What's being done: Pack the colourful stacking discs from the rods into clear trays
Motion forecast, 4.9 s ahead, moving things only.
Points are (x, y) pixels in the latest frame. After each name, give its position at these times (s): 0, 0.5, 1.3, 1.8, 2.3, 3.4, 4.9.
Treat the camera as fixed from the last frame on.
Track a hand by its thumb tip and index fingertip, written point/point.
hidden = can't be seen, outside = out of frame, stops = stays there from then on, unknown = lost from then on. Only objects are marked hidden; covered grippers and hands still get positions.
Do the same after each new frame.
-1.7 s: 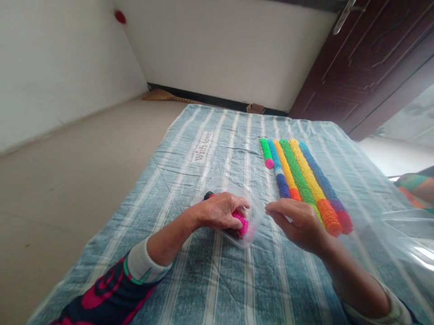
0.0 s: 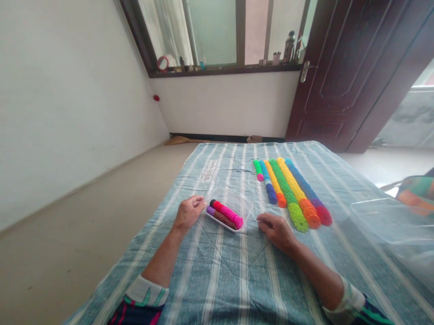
left hand: (209, 202)/(206, 200) (208, 203)/(205, 199) (209, 206)/(206, 202) (210, 204)/(207, 201) (220, 178)/(219, 179) (257, 177)/(257, 176) (257, 182)/(257, 181)

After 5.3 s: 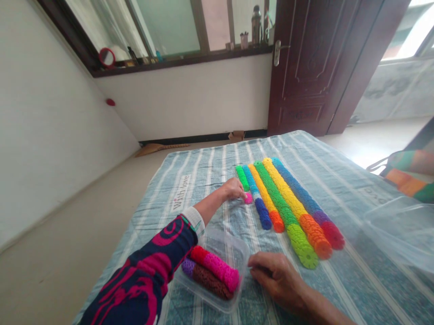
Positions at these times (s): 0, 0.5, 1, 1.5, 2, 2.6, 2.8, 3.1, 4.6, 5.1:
small stack of green discs: hidden (245, 187) (245, 187) (245, 187) (246, 185) (247, 184) (246, 184) (240, 184) hidden (208, 243)
left hand: (245, 198)/(243, 197) (239, 171)/(236, 169) unknown
right hand: (254, 272)/(250, 277) (254, 274)/(248, 274) (255, 274)/(247, 273) (254, 274)/(245, 273) (252, 273)/(246, 273) (255, 272)/(250, 277) (256, 273)/(251, 278) (256, 273)/(252, 278) (212, 257)/(202, 239) (212, 254)/(205, 238)

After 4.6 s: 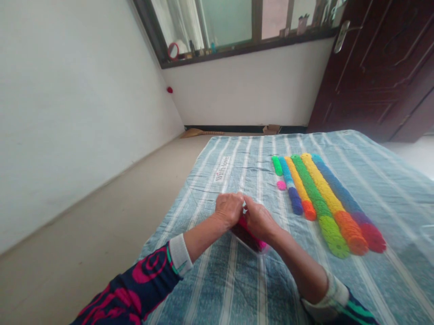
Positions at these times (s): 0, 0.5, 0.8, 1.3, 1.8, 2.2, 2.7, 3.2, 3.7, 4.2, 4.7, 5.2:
small stack of green discs: (279, 172) (279, 172) (279, 172) (279, 172) (279, 172) (279, 172) (279, 172) (278, 168) (278, 168) (261, 179) (256, 188) (250, 199)
right hand: (245, 215)/(238, 201) (245, 214)/(240, 202) (247, 216)/(240, 199) (245, 216)/(240, 198) (244, 216)/(239, 198) (245, 214)/(237, 200) (252, 203)/(243, 194) (280, 171)/(276, 166) (282, 170)/(278, 169) (265, 180)/(264, 179) (245, 208)/(244, 214) (244, 207)/(242, 213)

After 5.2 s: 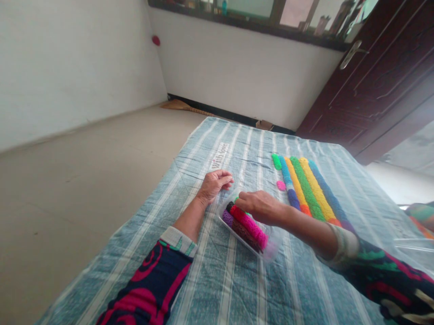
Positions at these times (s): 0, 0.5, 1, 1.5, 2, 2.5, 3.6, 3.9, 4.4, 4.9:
small stack of green discs: (253, 194) (246, 204) stops
small stack of green discs: (278, 165) (278, 165) (277, 164) (276, 163) (277, 163) (249, 210) (254, 214) (255, 215) (254, 213) (250, 210)
right hand: (246, 204)/(242, 209) (264, 185)/(261, 185) (282, 166)/(276, 162) (280, 165)/(275, 163) (281, 165)/(277, 165) (257, 209)/(254, 215) (248, 211)/(246, 213) (255, 207)/(243, 207) (257, 210)/(258, 212) (254, 206)/(254, 210)

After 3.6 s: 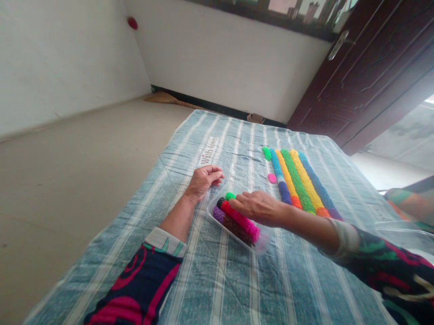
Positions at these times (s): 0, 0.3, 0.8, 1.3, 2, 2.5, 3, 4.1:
right hand: (239, 208)/(237, 209) (246, 203)/(233, 204) (248, 205)/(250, 207) (245, 201)/(246, 206) (259, 175)/(257, 173) (267, 159)/(265, 153) (269, 156)/(266, 155) (245, 209)/(247, 214)

